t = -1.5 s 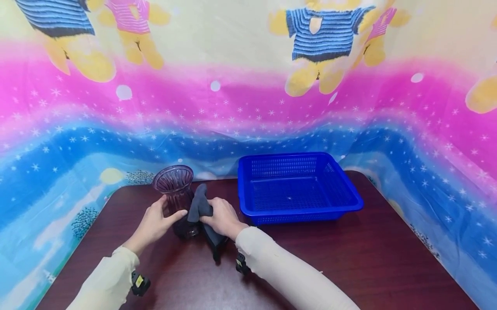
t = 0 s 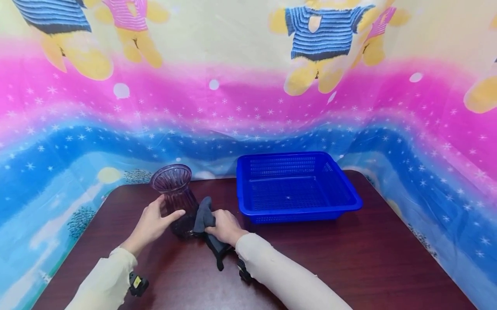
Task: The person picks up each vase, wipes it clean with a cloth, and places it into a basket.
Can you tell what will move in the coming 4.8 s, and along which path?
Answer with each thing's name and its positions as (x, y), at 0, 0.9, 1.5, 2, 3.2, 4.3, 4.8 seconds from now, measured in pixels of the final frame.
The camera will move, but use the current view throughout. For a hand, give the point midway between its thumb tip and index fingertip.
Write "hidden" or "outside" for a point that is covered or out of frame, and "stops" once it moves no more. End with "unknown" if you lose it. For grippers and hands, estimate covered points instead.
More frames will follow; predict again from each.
dark gray cloth: (208, 227) (208, 227) (208, 227) (208, 228) (207, 228) (206, 223) (201, 214)
right hand: (208, 227) (208, 227) (207, 227) (207, 227) (207, 226) (203, 223) (199, 212)

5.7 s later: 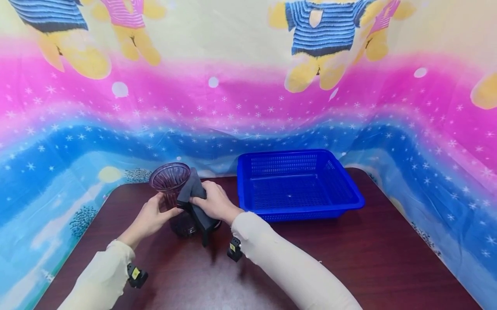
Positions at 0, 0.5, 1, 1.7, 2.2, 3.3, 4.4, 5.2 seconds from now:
dark gray cloth: (195, 201) (196, 204) (200, 211) (207, 222) (208, 225) (206, 222) (195, 202) (201, 211)
right hand: (196, 197) (197, 199) (200, 207) (205, 221) (207, 226) (204, 219) (194, 197) (199, 209)

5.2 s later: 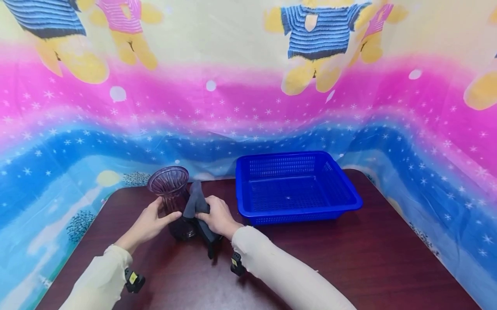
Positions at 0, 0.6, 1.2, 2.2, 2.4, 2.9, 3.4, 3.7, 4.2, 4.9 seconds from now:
dark gray cloth: (200, 214) (206, 226) (207, 229) (205, 225) (204, 222) (200, 214) (195, 206) (195, 205) (197, 209) (205, 221)
right hand: (198, 212) (204, 224) (207, 229) (203, 223) (202, 221) (197, 211) (194, 201) (193, 199) (196, 206) (202, 220)

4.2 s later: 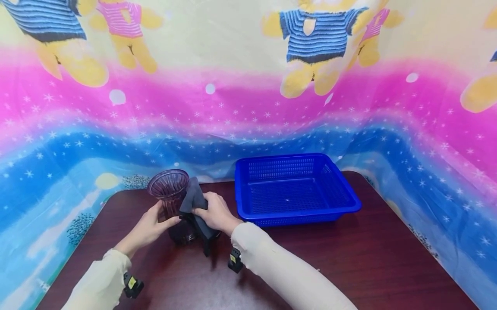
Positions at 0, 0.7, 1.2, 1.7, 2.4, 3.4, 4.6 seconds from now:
dark gray cloth: (196, 211) (204, 224) (206, 229) (207, 231) (206, 229) (195, 211) (198, 215)
right hand: (195, 208) (201, 223) (205, 229) (207, 231) (203, 227) (194, 207) (197, 213)

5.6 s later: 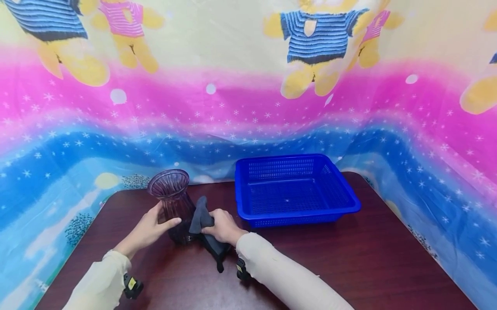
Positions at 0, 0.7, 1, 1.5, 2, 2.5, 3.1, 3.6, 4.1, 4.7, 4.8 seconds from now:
left hand: (178, 208) (178, 209) (178, 208) (178, 205) (177, 198) (179, 200) (177, 201) stops

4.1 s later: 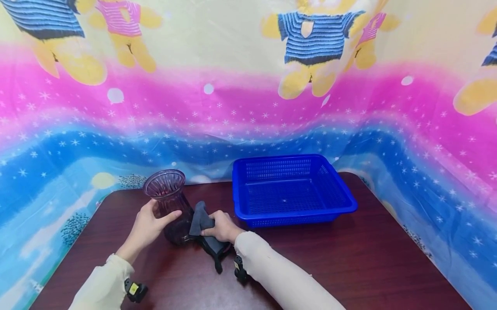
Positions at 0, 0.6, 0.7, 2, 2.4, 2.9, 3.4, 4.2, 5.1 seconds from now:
dark gray cloth: (205, 232) (204, 232) (204, 232) (197, 221) (195, 215) (194, 212) (195, 215) (202, 230) (203, 231)
right hand: (203, 230) (203, 232) (203, 232) (195, 217) (192, 210) (191, 206) (193, 211) (200, 228) (202, 230)

